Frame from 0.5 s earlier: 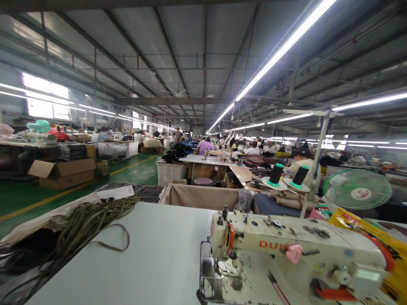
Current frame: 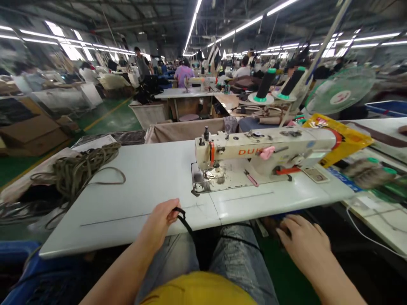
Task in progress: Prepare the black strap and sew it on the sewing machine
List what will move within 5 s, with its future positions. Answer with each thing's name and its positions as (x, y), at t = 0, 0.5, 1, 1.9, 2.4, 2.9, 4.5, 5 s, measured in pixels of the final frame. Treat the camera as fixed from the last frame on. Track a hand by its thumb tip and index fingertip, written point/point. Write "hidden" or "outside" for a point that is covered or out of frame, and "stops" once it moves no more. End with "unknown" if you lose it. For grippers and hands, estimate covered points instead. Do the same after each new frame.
black strap: (184, 220) (205, 217) (220, 221) (217, 230) (220, 228) (215, 229) hidden hidden
left hand: (177, 200)/(169, 216) (202, 215)/(202, 217) (206, 218)/(206, 223) (215, 227)/(214, 235) (213, 225)/(214, 232) (205, 226)/(205, 234) unknown
right hand: (277, 229)/(278, 232) (207, 231)/(206, 222) (239, 220)/(241, 232) (225, 231)/(224, 236) (224, 231)/(216, 224) (239, 209)/(242, 218) unknown

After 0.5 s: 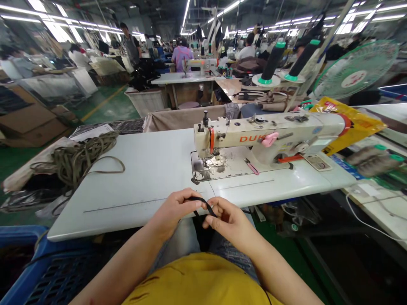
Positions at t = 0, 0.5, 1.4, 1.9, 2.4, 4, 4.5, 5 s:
black strap: (205, 203) (220, 207) (217, 215) (220, 214) (215, 215) hidden hidden (194, 207)
left hand: (202, 202)/(202, 204) (206, 205)/(207, 209) (215, 213)/(214, 220) (214, 211)/(214, 217) (205, 211)/(205, 219) unknown
right hand: (207, 217)/(206, 208) (239, 206)/(241, 218) (225, 216)/(224, 221) (224, 216)/(216, 210) (239, 196)/(243, 205) unknown

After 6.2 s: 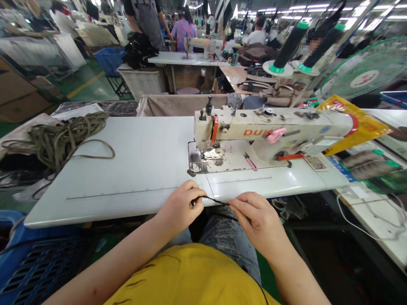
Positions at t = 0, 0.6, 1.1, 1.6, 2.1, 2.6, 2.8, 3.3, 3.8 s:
black strap: (216, 201) (223, 204) (225, 196) (228, 200) (227, 200) (225, 204) (225, 204) (224, 212) (222, 203)
left hand: (198, 199)/(207, 197) (218, 214)/(219, 215) (224, 213)/(229, 200) (228, 217)/(230, 197) (229, 215)/(229, 200) (228, 214)/(226, 208) (225, 217)/(225, 213) (222, 219)/(226, 219) (213, 202)/(211, 211)
right hand: (235, 206)/(228, 203) (239, 203)/(233, 196) (234, 205)/(230, 207) (232, 206)/(231, 211) (236, 204)/(232, 207) (231, 206)/(226, 205) (230, 208)/(227, 210) (241, 197)/(240, 202) (240, 202)/(238, 198)

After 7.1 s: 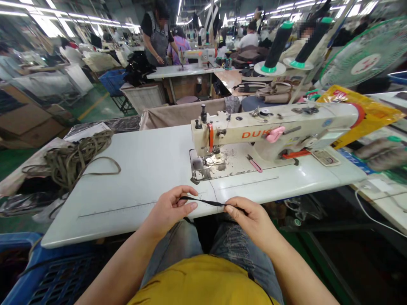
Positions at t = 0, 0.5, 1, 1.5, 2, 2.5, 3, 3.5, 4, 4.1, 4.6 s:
black strap: (210, 202) (216, 209) (215, 210) (217, 209) (220, 212) (215, 210) (220, 227) (217, 232) (219, 217) (216, 219) (208, 216)
right hand: (226, 205)/(225, 210) (228, 210)/(221, 210) (222, 211)/(220, 215) (225, 211)/(219, 208) (240, 198)/(237, 198) (241, 205)/(238, 205) (228, 224)/(229, 233) (225, 231)/(227, 241) (236, 214)/(241, 227) (232, 210)/(238, 222) (265, 206)/(269, 214)

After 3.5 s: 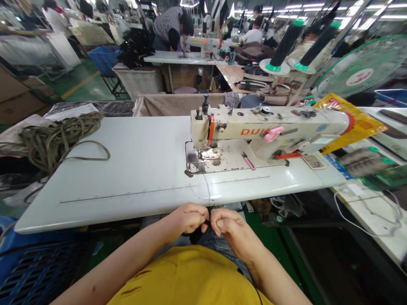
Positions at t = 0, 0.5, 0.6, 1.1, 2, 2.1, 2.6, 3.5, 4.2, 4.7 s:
black strap: (209, 224) (212, 210) (209, 212) (201, 208) (204, 199) (208, 200) (217, 205) (215, 213) stops
left hand: (209, 219)/(204, 228) (211, 204)/(198, 213) (211, 200)/(194, 209) (186, 192)/(169, 201) (187, 190)/(184, 200) (189, 193)/(187, 199) (194, 194)/(192, 198) (203, 210)/(209, 207) (207, 210)/(211, 207) (206, 209)/(211, 207)
right hand: (217, 223)/(218, 232) (229, 208)/(233, 220) (226, 204)/(231, 215) (257, 202)/(260, 209) (220, 211)/(222, 208) (231, 211)/(232, 207) (244, 213)/(245, 223) (221, 216)/(222, 218) (221, 216)/(216, 212) (221, 216)/(216, 210)

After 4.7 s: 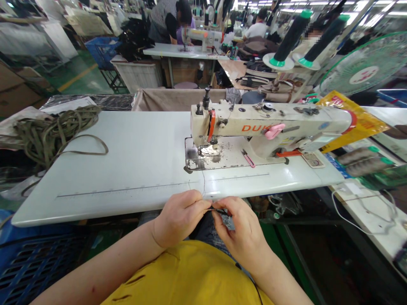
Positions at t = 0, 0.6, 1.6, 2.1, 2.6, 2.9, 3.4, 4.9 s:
black strap: (214, 209) (213, 206) (218, 207) (214, 208) (215, 209) (226, 228) (213, 217) (215, 206)
left hand: (205, 205)/(210, 204) (205, 206)/(210, 203) (211, 206)/(215, 203) (205, 201)/(202, 208) (207, 202)/(204, 210) (204, 207)/(201, 217) (188, 211)/(195, 212) (205, 203)/(206, 209)
right hand: (220, 213)/(215, 207) (220, 210)/(214, 207) (229, 198)/(228, 204) (225, 201)/(222, 201) (223, 214)/(223, 226) (220, 207)/(223, 219) (229, 224)/(233, 233) (227, 206)/(222, 204)

